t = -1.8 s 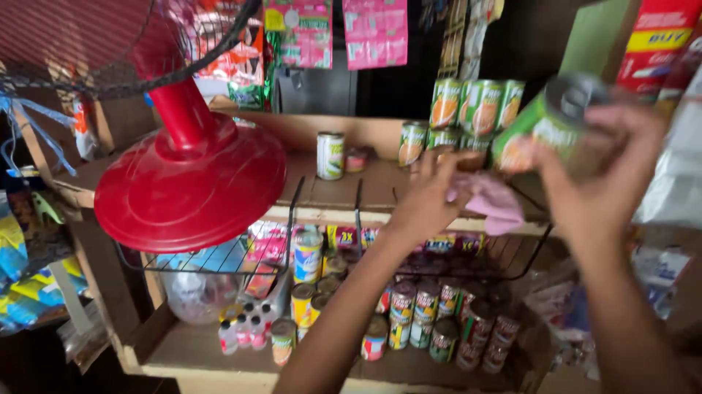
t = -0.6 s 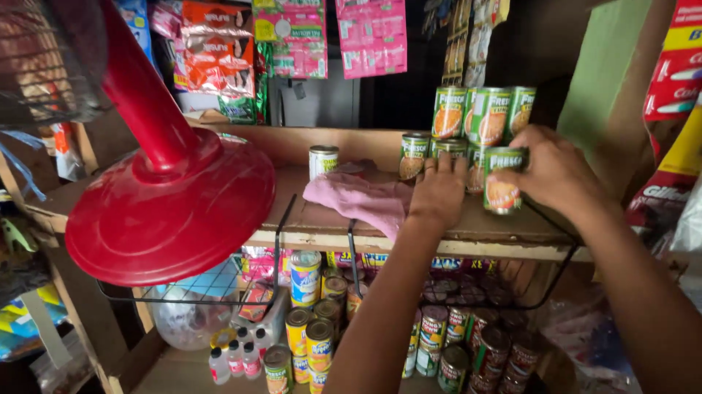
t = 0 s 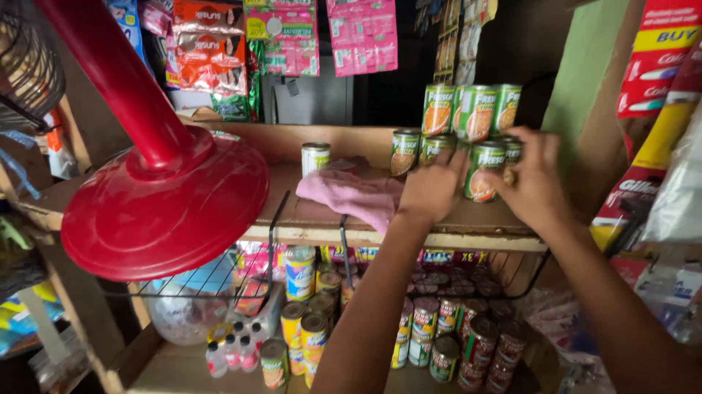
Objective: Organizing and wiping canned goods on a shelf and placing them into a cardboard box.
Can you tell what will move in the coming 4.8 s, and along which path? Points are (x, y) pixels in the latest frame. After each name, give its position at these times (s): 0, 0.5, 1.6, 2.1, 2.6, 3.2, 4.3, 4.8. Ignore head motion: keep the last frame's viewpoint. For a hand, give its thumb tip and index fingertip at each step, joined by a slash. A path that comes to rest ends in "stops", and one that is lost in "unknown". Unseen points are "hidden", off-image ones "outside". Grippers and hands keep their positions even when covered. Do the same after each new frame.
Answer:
green Fresca tuna can: (485, 172) (461, 174) stops
green Fresca tuna can: hidden (353, 371) outside (462, 82) (419, 98) (421, 105) hidden hidden
left hand: (462, 173)/(461, 153) (359, 391)/(359, 380) (330, 379)/(349, 368) (428, 155)/(400, 122) (442, 187)/(422, 140) (438, 186)/(418, 141) outside outside
right hand: (480, 174)/(512, 133) (389, 381)/(383, 373) outside/(376, 382) (458, 94)/(494, 52) (415, 101)/(427, 71) (423, 97)/(430, 75) outside outside

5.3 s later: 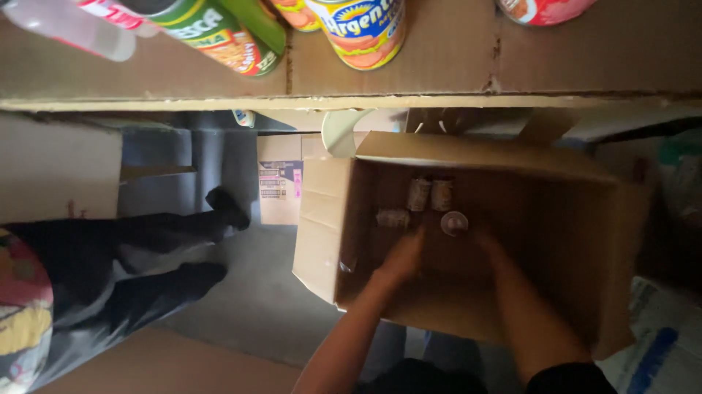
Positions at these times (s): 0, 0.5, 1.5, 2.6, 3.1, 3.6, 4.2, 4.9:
pink cloth: hidden hidden hidden (462, 343) outside outside outside outside
short red-labeled can: (454, 224) (456, 229) outside hidden (465, 228) (535, 232) (533, 232) (529, 233)

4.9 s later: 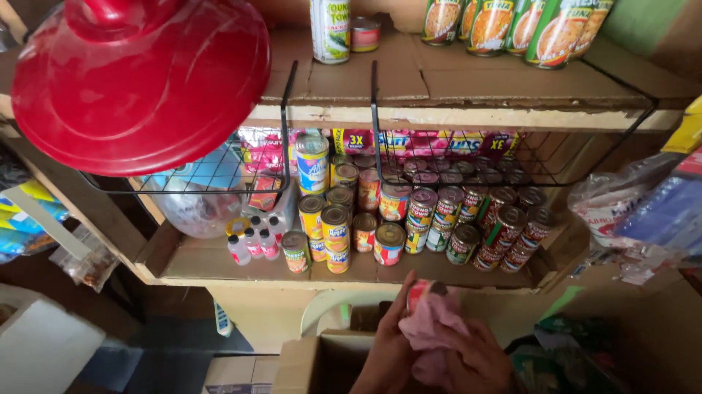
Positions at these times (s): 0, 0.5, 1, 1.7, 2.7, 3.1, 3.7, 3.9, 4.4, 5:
pink cloth: (435, 334) (437, 326) (438, 322) (441, 316) (488, 12) (516, 54) stops
short red-labeled can: (423, 295) (432, 308) (440, 320) hidden (380, 85) (422, 3) outside outside (366, 14) (381, 11)
short red-labeled can: (364, 35) (364, 35) (364, 35) (364, 35) (364, 35) (364, 35) (364, 35) (364, 35) (364, 35) (381, 37)
left hand: (433, 327)/(415, 277) (448, 354)/(431, 293) (456, 343)/(419, 282) (427, 331)/(396, 264) (407, 88)/(357, 38) outside (409, 75)/(405, 53) (392, 73)/(391, 68) (390, 80)/(387, 83) (398, 73)/(394, 73)

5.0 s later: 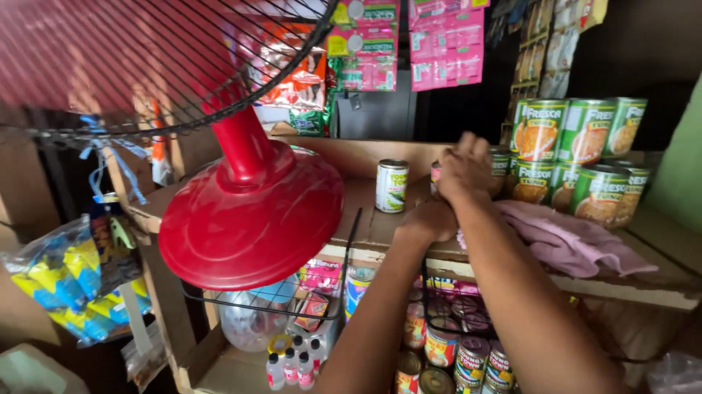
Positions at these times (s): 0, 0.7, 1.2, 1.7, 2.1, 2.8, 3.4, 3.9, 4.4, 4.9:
green Fresca tuna can: (334, 385) (334, 385) (334, 385) (331, 376) (331, 384) (612, 310) outside (646, 106) (699, 96) (699, 96)
pink cloth: (565, 241) (565, 241) (565, 241) (565, 241) (565, 241) (565, 241) (439, 196) (457, 193) (457, 193) (497, 197)
short red-labeled can: (438, 173) (462, 156) stops
short red-labeled can: (437, 190) (454, 185) (454, 180) (454, 180) (454, 180) (454, 180) hidden hidden hidden hidden
left hand: (452, 220)/(447, 218) (466, 197)/(453, 193) outside outside/(314, 369) outside/(315, 372) (571, 340)/(542, 260) (535, 212)/(527, 167) (613, 233)/(619, 190) (601, 225)/(590, 172) (499, 204)/(488, 147)
right hand: (437, 184)/(445, 158) (466, 150)/(459, 144) outside outside outside (568, 326)/(627, 283) (681, 131)/outside (608, 119)/(672, 69) (627, 120)/(701, 61) (584, 221)/(585, 183)

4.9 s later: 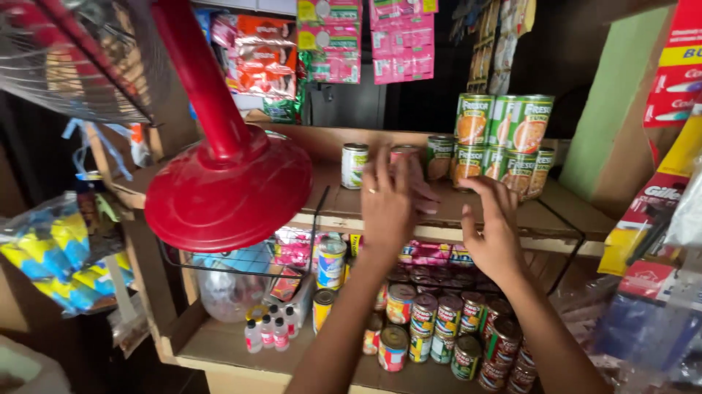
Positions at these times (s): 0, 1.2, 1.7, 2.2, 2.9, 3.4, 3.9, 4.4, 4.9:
pink cloth: (420, 192) outside outside outside outside outside outside outside outside
left hand: (414, 196)/(401, 152) outside outside outside outside outside outside outside outside
right hand: (468, 208)/(466, 180) outside outside outside outside outside outside outside outside

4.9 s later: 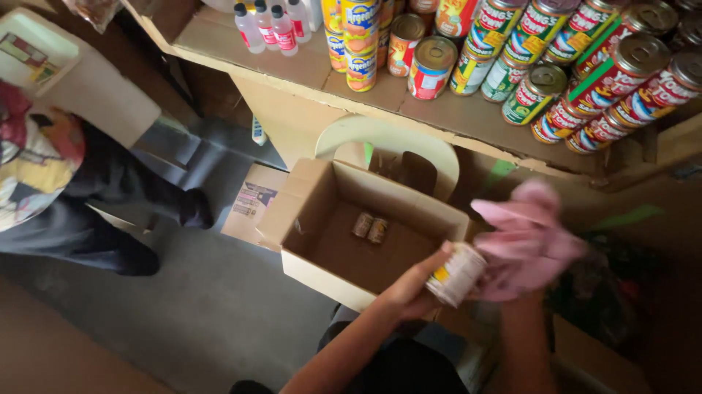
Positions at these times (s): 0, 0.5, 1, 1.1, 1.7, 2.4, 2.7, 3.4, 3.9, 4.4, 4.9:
pink cloth: (526, 243) (495, 270) (462, 227) (478, 233) (528, 243) (511, 229) (433, 261) (475, 265) (532, 247) (503, 221) outside
white Young's Town can: (456, 274) (452, 259) (448, 241) (456, 246) (440, 249) (451, 263) (450, 270) (446, 288) (470, 256) (435, 153) outside
left hand: (447, 245)/(474, 257) (429, 240)/(453, 239) (452, 244)/(443, 218) (463, 250)/(457, 222) (425, 220)/(457, 238) (437, 236)/(462, 246) (431, 235)/(462, 241) (444, 237)/(477, 258) (460, 234)/(463, 207) (451, 155)/(414, 96) unknown
right hand: (527, 224)/(519, 216) (472, 223)/(460, 231) (476, 260)/(466, 238) (481, 260)/(475, 245) (509, 238)/(491, 220) (581, 233)/(542, 211) (469, 266)/(467, 244) (453, 237)/(450, 234) (533, 216)/(518, 225) (528, 217)/(541, 188) unknown

